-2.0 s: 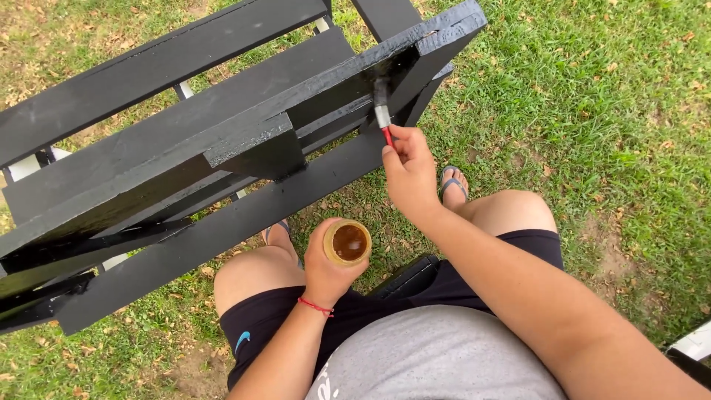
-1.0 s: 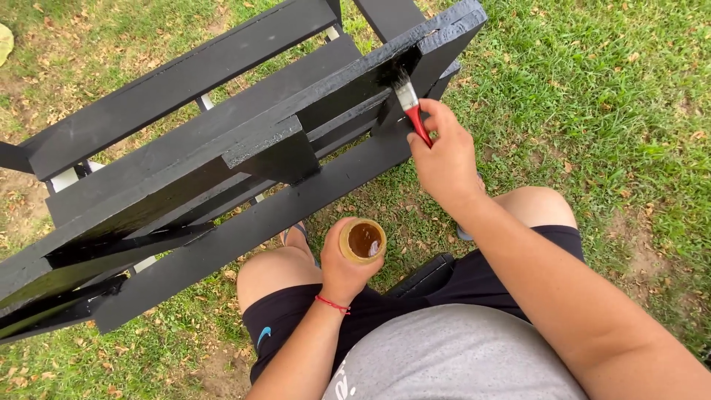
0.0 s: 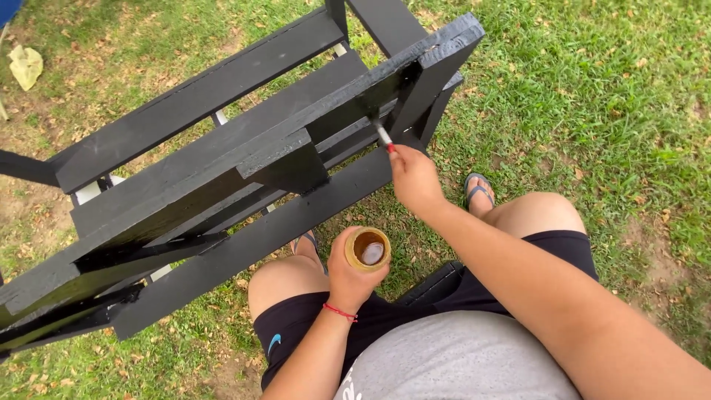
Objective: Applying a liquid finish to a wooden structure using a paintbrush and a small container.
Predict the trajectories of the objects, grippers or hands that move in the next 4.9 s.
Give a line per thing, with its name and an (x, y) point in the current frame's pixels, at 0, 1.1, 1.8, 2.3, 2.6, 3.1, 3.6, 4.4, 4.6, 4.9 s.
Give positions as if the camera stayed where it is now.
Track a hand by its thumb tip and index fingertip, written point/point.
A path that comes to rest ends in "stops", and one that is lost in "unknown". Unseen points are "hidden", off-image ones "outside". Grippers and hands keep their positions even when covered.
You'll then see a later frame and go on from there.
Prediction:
red-handled paintbrush: (388, 142) (411, 134) (409, 125) (398, 139) (399, 118) (393, 129) (410, 118) (404, 126) (400, 141) (399, 126)
small jar of varnish: (368, 249) (366, 248) (369, 248) (365, 247) (366, 242) stops
right hand: (395, 152)/(389, 148) (416, 152)/(398, 143) (408, 145)/(397, 137) (401, 149)/(390, 147) (399, 135)/(386, 129) (396, 143)/(390, 134) (416, 134)/(404, 132) (408, 139)/(407, 129) (406, 152)/(406, 145) (402, 139)/(399, 129)

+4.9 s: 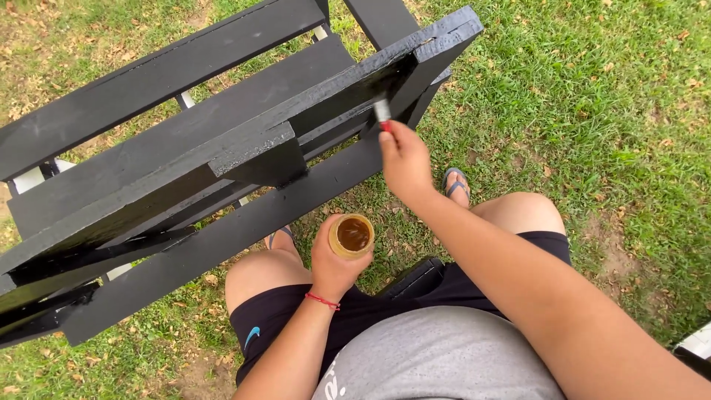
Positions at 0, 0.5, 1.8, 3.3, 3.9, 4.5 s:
red-handled paintbrush: (384, 121) (372, 138) (362, 153) (388, 125) (330, 163) (401, 110)
right hand: (387, 135)/(385, 124) (382, 153)/(371, 154) (373, 162)/(356, 166) (386, 140)/(372, 140) (342, 175)/(328, 183) (414, 129)/(399, 137)

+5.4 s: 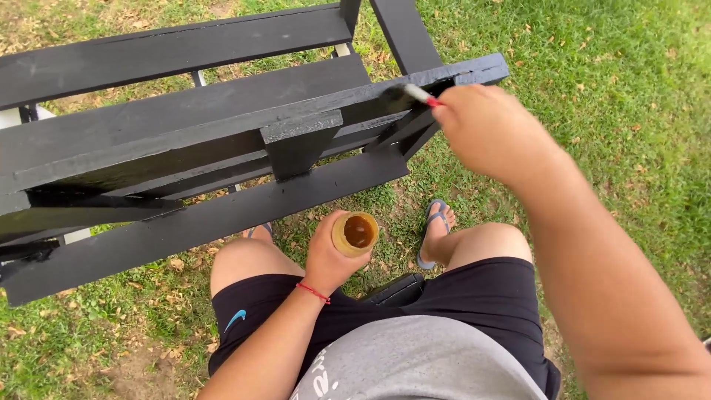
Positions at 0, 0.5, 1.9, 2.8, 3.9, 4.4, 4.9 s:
red-handled paintbrush: (427, 99) (420, 95) (439, 135) (399, 115) (397, 94) (401, 138) (441, 159)
small jar of varnish: (354, 233) (355, 229) (341, 234) (344, 243) (344, 246) stops
left hand: (371, 250)/(352, 213) (371, 248)/(353, 210) (356, 247)/(336, 214) (362, 257)/(341, 222) (364, 260)/(347, 230) (359, 263)/(338, 228) (358, 263)/(338, 229)
right hand: (439, 109)/(456, 139) (432, 98)/(466, 119) (439, 161)/(434, 155) (429, 128)/(428, 140) (445, 102)/(434, 111) (414, 150)/(411, 147) (462, 177)/(456, 147)

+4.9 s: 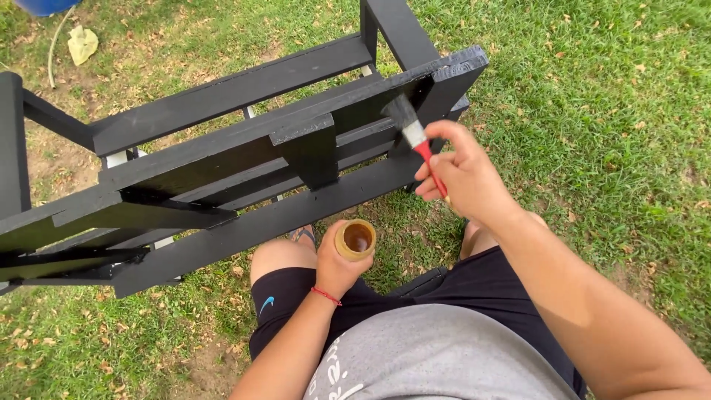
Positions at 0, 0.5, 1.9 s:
red-handled paintbrush: (420, 143) (427, 155) (377, 132)
right hand: (439, 157)/(433, 132) (418, 168)/(416, 162) (375, 148)/(366, 145)

